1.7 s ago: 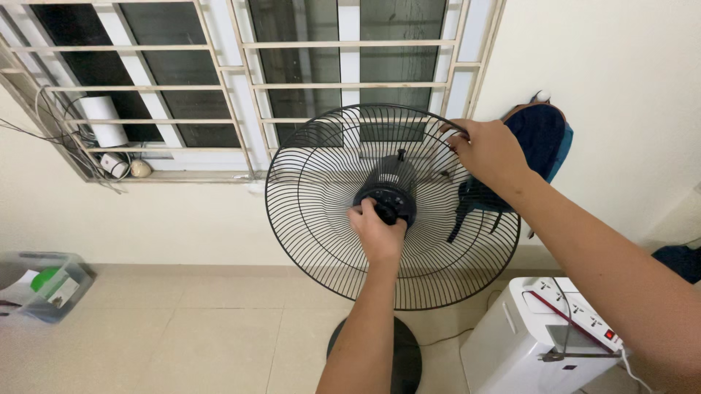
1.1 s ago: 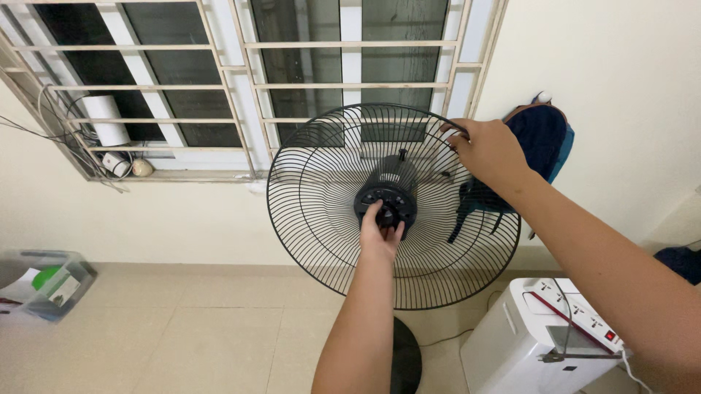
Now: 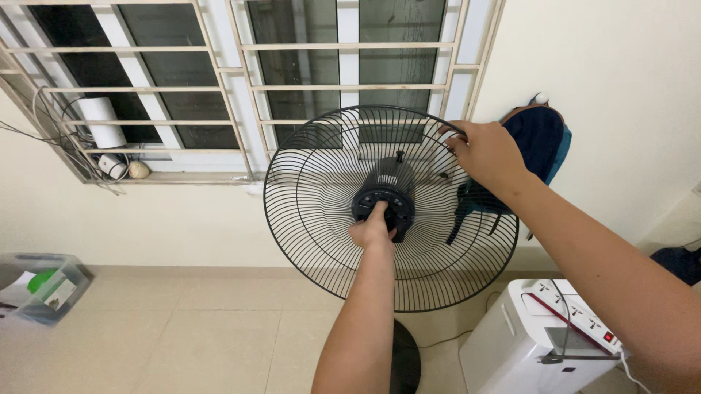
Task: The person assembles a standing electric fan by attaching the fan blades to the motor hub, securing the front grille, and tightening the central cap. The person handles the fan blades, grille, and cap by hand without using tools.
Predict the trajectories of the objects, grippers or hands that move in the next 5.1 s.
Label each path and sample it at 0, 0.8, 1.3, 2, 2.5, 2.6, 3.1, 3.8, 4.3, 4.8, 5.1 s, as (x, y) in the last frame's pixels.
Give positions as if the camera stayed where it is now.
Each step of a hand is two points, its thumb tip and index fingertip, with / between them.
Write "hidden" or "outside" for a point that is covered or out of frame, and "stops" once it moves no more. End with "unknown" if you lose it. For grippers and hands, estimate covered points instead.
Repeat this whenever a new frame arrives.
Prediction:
left hand: (385, 201)/(369, 216) (390, 202)/(365, 214) (392, 204)/(367, 214) (396, 207)/(362, 212) (400, 210)/(364, 211) (399, 209)/(363, 210) (400, 209)/(365, 212) (399, 209)/(364, 211) (382, 195)/(359, 207) (306, 177)/(309, 192) (282, 170)/(288, 181)
right hand: (447, 141)/(446, 129) (447, 140)/(445, 127) (449, 141)/(445, 129) (448, 140)/(444, 128) (450, 140)/(444, 130) (450, 141)/(444, 130) (448, 141)/(444, 130) (449, 139)/(448, 127) (447, 144)/(452, 131) (452, 142)/(459, 135) (450, 139)/(458, 131)

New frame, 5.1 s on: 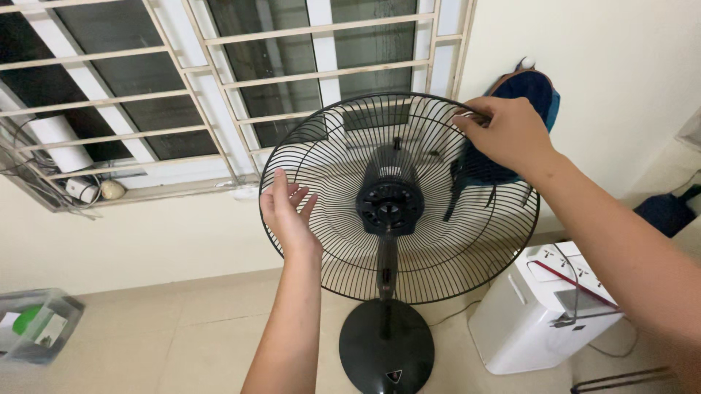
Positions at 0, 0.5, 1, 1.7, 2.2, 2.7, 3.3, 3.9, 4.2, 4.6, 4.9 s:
left hand: (276, 175)/(284, 184) (269, 180)/(284, 180) (279, 181)/(304, 164) (459, 201)/(469, 181) (658, 227)/(643, 219) outside outside outside outside outside outside
right hand: (454, 119)/(460, 109) (542, 159)/(539, 148) outside/(633, 170) outside outside outside outside outside outside outside outside

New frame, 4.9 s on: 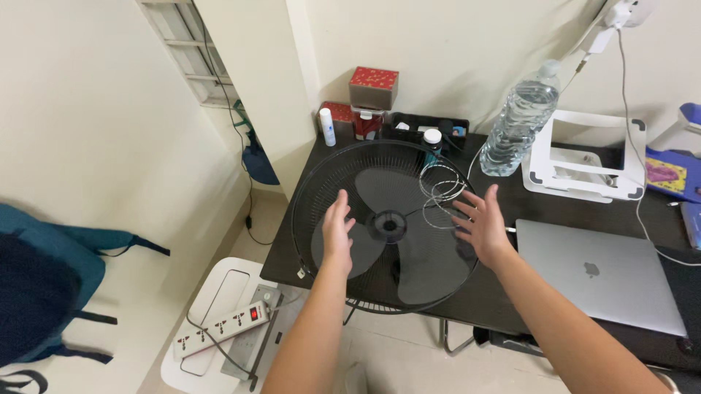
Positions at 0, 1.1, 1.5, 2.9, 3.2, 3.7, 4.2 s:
translucent gray three-blade fan propeller: (389, 227) (389, 227) (401, 220) (404, 195) (390, 182) (385, 173) (382, 168)
left hand: (341, 197)/(341, 201) (393, 245)/(367, 212) (377, 246)/(348, 223) (328, 206)/(334, 204) (317, 209)/(322, 206) (315, 213)/(319, 208) (312, 202)/(312, 200)
right hand: (497, 186)/(465, 192) (450, 215)/(476, 204) (468, 225)/(470, 227) (478, 210)/(475, 212) (482, 196)/(472, 200) (468, 187)/(457, 184) (475, 179)/(460, 177)

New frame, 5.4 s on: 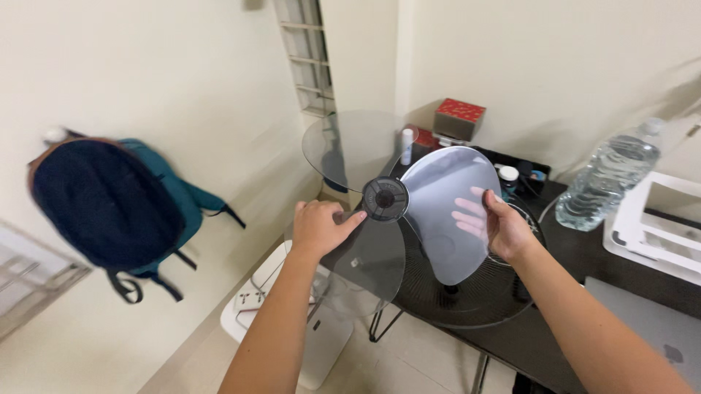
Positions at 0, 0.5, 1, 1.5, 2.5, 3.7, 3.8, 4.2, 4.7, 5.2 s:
translucent gray three-blade fan propeller: (384, 199) (334, 223) (291, 283) (251, 354) outside outside outside outside outside outside
left hand: (364, 216)/(339, 223) (311, 247)/(286, 263) (258, 325)/(228, 339) outside outside outside outside outside outside outside
right hand: (490, 191)/(471, 190) (437, 199)/(419, 199) (410, 254)/(394, 249) (395, 314)/(376, 304) (291, 377)/(271, 372) outside outside outside outside outside

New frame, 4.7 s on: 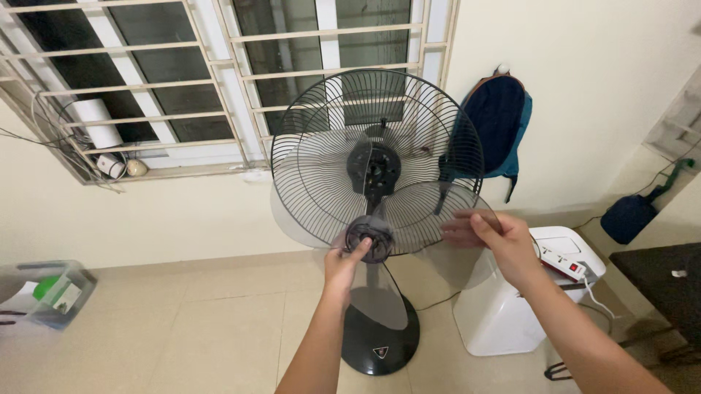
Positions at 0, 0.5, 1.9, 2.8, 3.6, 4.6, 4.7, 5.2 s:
translucent gray three-blade fan propeller: (369, 240) (364, 241) (346, 232) (338, 239) (337, 229) (339, 218) (341, 223) (324, 230)
left hand: (367, 242)/(358, 231) (367, 244)/(342, 224) (326, 235)/(331, 207) (321, 244)/(326, 206) (318, 238)/(325, 198) (329, 223)/(321, 190) (338, 228)/(322, 193) (311, 222)/(323, 200)
right hand: (476, 215)/(456, 214) (468, 247)/(462, 240) (421, 288)/(401, 271) (408, 322)/(393, 304) (399, 307)/(385, 285) (416, 283)/(406, 266) (424, 295)/(412, 276) (414, 293)/(398, 271)

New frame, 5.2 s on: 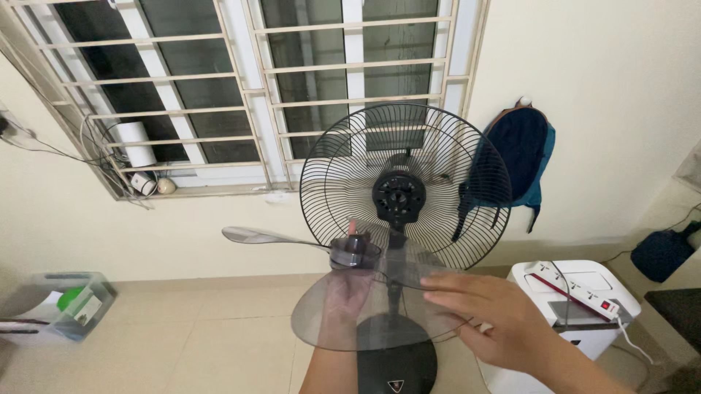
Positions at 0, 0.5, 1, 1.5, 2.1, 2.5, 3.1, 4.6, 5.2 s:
translucent gray three-blade fan propeller: (355, 252) (364, 238) (380, 237) (374, 246) (385, 241) (375, 258) (379, 278) (389, 231) (388, 237)
left hand: (341, 244)/(352, 223) (369, 242)/(374, 236) (364, 236)/(300, 211) (370, 252)/(352, 215) (372, 252)/(359, 236) (363, 264)/(351, 249) (373, 285)/(356, 262) (379, 247)/(357, 228) (388, 239)/(368, 226)
right hand: (448, 320)/(432, 297) (449, 276)/(436, 257) (458, 268)/(442, 248) (465, 264)/(438, 243) (455, 236)/(444, 224) (454, 272)/(441, 243) (464, 314)/(453, 295) (471, 269)/(451, 250) (454, 249)/(447, 236)

